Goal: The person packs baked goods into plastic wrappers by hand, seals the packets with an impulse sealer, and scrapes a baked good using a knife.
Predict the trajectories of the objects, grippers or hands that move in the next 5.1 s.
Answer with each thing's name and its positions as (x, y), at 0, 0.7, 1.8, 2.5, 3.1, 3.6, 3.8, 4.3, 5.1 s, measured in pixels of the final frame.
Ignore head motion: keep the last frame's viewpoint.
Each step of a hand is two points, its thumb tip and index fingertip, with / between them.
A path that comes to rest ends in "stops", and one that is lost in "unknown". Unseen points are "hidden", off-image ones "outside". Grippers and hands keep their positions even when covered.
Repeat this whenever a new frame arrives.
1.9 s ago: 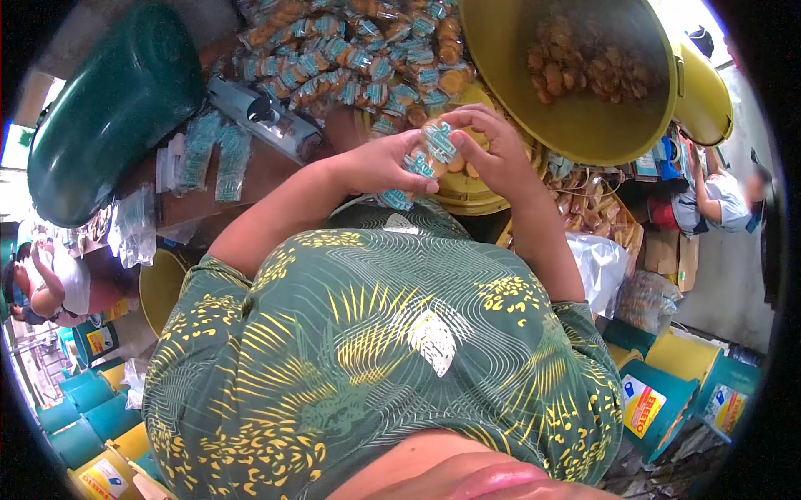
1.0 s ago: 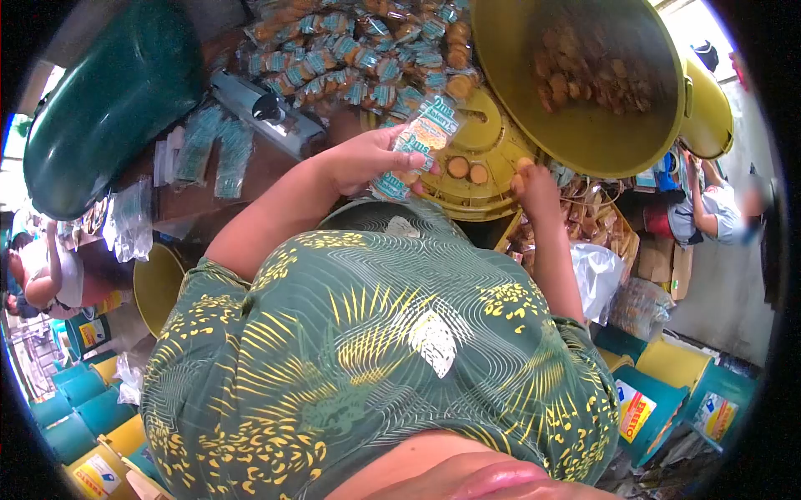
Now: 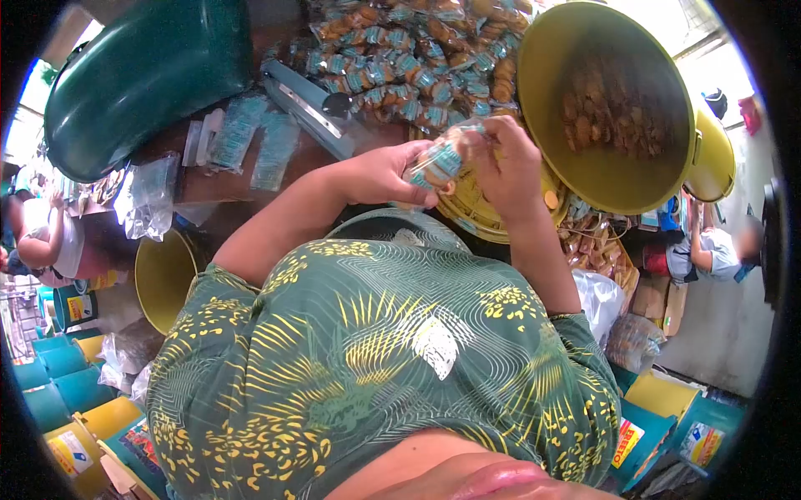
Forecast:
teal-printed plastic packet of biscuits: (441, 160) (441, 158) (378, 138) (367, 141) hidden hidden hidden hidden hidden
blue impulse sealer: (309, 107) (309, 107) (384, 99) (382, 106) (342, 97) stops
round biscuit with a dark burnt side: (476, 193) (476, 193) (476, 193) (476, 193) (516, 199) (509, 192) (514, 196) (526, 191) (483, 168)
left hand: (435, 204)/(449, 161) (377, 126)/(426, 146) (356, 132)/(362, 125) (379, 132)/(373, 122) unknown
right hand: (466, 138)/(480, 133) (477, 134)/(512, 89) (456, 110)/(453, 83) (432, 125)/(422, 103) (520, 199)/(528, 191) (504, 206)/(515, 197) (508, 205)/(519, 200) (517, 196)/(533, 192) (476, 170)/(482, 158)

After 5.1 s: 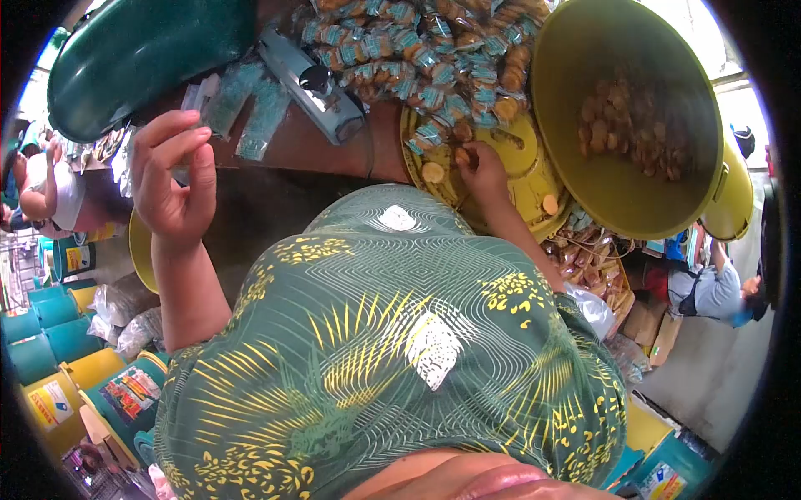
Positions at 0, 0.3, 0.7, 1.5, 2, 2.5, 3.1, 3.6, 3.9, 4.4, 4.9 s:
round biscuit with a dark burnt side: (464, 156) (466, 157) (468, 160) (468, 154) (473, 160) (473, 161) (487, 140) (494, 146) (483, 160) (511, 135) (501, 149)
left hand: (200, 142)/(200, 130) (201, 142)/(201, 132) (203, 140)/(206, 128) (224, 118)/(228, 107) (237, 119)/(237, 109) (240, 121)/(241, 108) (248, 124)/(247, 110) (255, 122)/(257, 108) (256, 128)/(254, 112) (264, 126)/(265, 110) (273, 128)/(275, 111)
right hand: (459, 158)/(468, 147) (462, 157)/(468, 146) (466, 160)/(468, 151) (468, 157)/(469, 145) (474, 161)/(471, 146) (476, 162)/(474, 155) (491, 134)/(483, 130) (491, 148)/(491, 136) (479, 163)/(478, 153) (534, 138)/(517, 114) (493, 161)/(498, 136)

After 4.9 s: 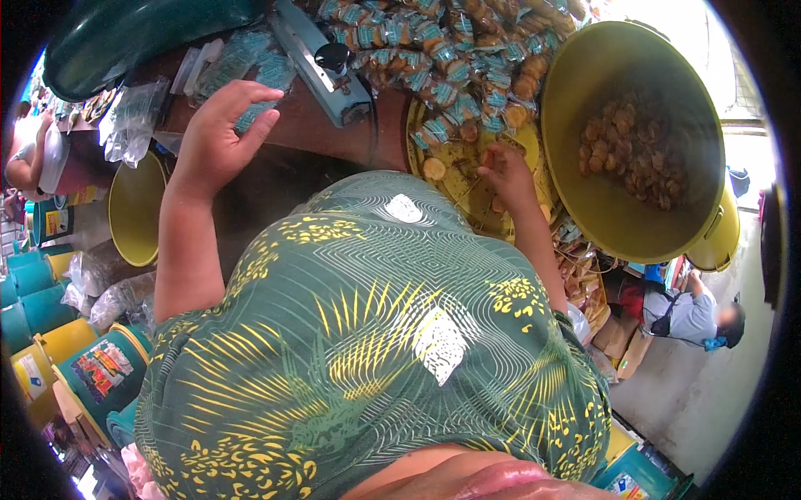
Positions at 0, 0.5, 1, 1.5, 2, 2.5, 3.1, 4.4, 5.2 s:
round biscuit with a dark burnt side: (491, 159) (473, 164) (469, 164) (472, 168) (497, 143) (472, 156) (435, 154) (406, 79) (406, 79)
left hand: (271, 114)/(275, 95) (264, 120)/(268, 100) (262, 120)/(265, 101) (259, 118)/(262, 100) (271, 118)/(276, 94) (267, 119)/(270, 97) (331, 162)/(347, 148) (140, 134)/(145, 128) (404, 115)/(414, 101)
right hand: (480, 168)/(489, 145) (471, 173)/(470, 151) (470, 177)/(466, 152) (471, 175)/(467, 158) (503, 158)/(495, 134) (466, 170)/(472, 150) (479, 166)/(483, 150) (495, 192)/(504, 183) (512, 122)/(518, 105)

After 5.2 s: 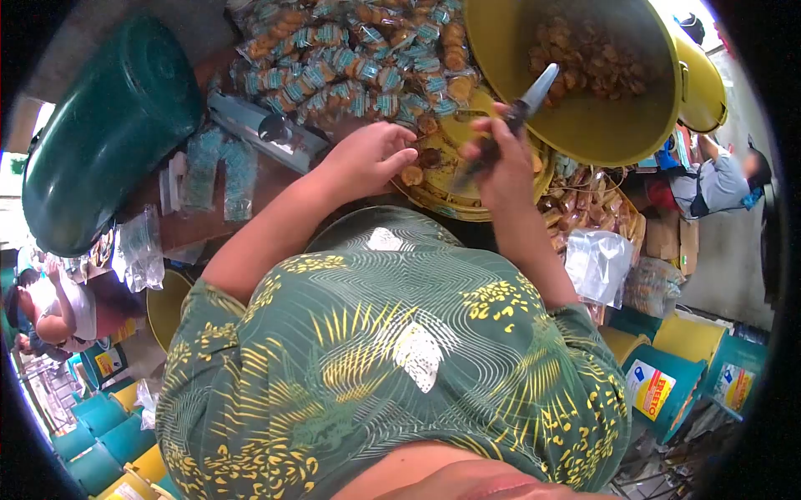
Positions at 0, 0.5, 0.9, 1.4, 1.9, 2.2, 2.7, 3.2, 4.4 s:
round biscuit with a dark burnt side: (429, 157) (409, 150) (427, 146) (418, 137) (431, 142) stops
black-handled knife: (516, 115) (529, 159) (490, 157) (454, 138) (459, 141) (455, 144) (453, 151) (452, 158) (471, 154)
left hand: (412, 157)/(411, 140) (406, 169)/(404, 141) (434, 167)/(429, 137) (435, 159)/(423, 130) (438, 164)/(428, 130) stops
right hand: (496, 125)/(493, 106) (530, 169)/(515, 152) (487, 172)/(479, 174) (458, 152)/(455, 156) (461, 158)/(459, 155) (458, 162)/(456, 158) (456, 169)/(457, 166) (459, 175)/(460, 172) (476, 169)/(476, 154)

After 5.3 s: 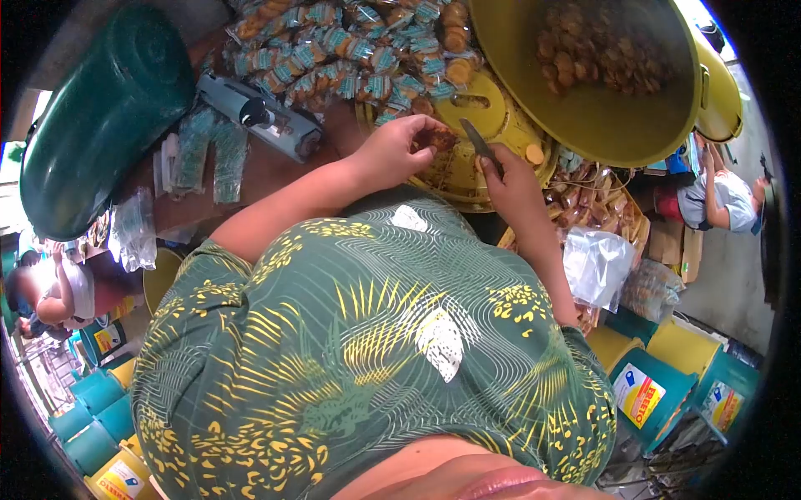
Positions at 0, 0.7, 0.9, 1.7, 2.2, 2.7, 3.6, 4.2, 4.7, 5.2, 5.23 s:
round biscuit with a dark burnt side: (442, 137) (440, 140) (440, 139) (439, 135) (436, 140) (433, 142) (429, 140) (423, 140) (418, 141) (435, 150) (435, 150)
black-handled knife: (479, 145) (469, 152) (475, 149) (469, 142) (463, 141) (465, 140) (456, 140) (450, 146) (460, 146) (496, 171) (499, 173)
left hand: (430, 149)/(440, 132) (430, 152)/(443, 134) (429, 152)/(443, 134) (440, 140)/(447, 129) (445, 147)/(447, 139) (443, 151)/(439, 140) (432, 146)/(436, 131) (433, 149)/(437, 127) (423, 153)/(426, 123) (371, 189)/(383, 159) (354, 203)/(364, 178)
right hand: (486, 161)/(487, 148) (475, 168)/(477, 161) (483, 168)/(486, 160) (467, 161)/(467, 151) (464, 158)/(462, 145) (466, 154)/(469, 137) (465, 157)/(468, 146) (459, 165)/(465, 158) (467, 165)/(473, 159) (488, 205)/(494, 186) (490, 209)/(497, 189)

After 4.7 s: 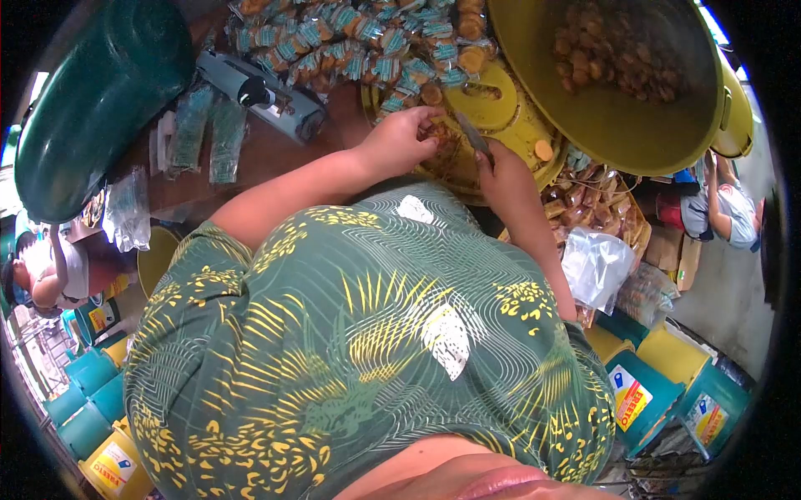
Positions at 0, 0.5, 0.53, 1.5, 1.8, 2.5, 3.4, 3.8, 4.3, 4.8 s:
round biscuit with a dark burnt side: (432, 129) (453, 139) (453, 139) (453, 139) (453, 139) (570, 164) (523, 174) (516, 176) (450, 149) (81, 222)
black-handled knife: (473, 137) (507, 165) (508, 167) hidden hidden hidden hidden hidden hidden hidden
clear teal-printed plastic wrapper: hidden hidden hidden (236, 140) (236, 140) (258, 121) (291, 233) (293, 232) (187, 176) (186, 193)
left hand: (434, 142)/(438, 111) (379, 177)/(392, 145) (359, 190)/(370, 165) (237, 188)/(265, 190) (242, 123)/(239, 117) (250, 125)/(241, 126) (317, 239)/(328, 224) (311, 230)/(324, 216) (247, 127)/(252, 133) (251, 178)/(254, 132)
right hand: (479, 157)/(485, 151) (497, 200)/(503, 180) (499, 203)/(506, 183) (543, 159)/(548, 144) (536, 151)/(539, 145) (556, 157)/(561, 153) (536, 166)/(542, 157) (536, 166)/(543, 158) (520, 145)/(528, 137) (272, 145)/(272, 122)

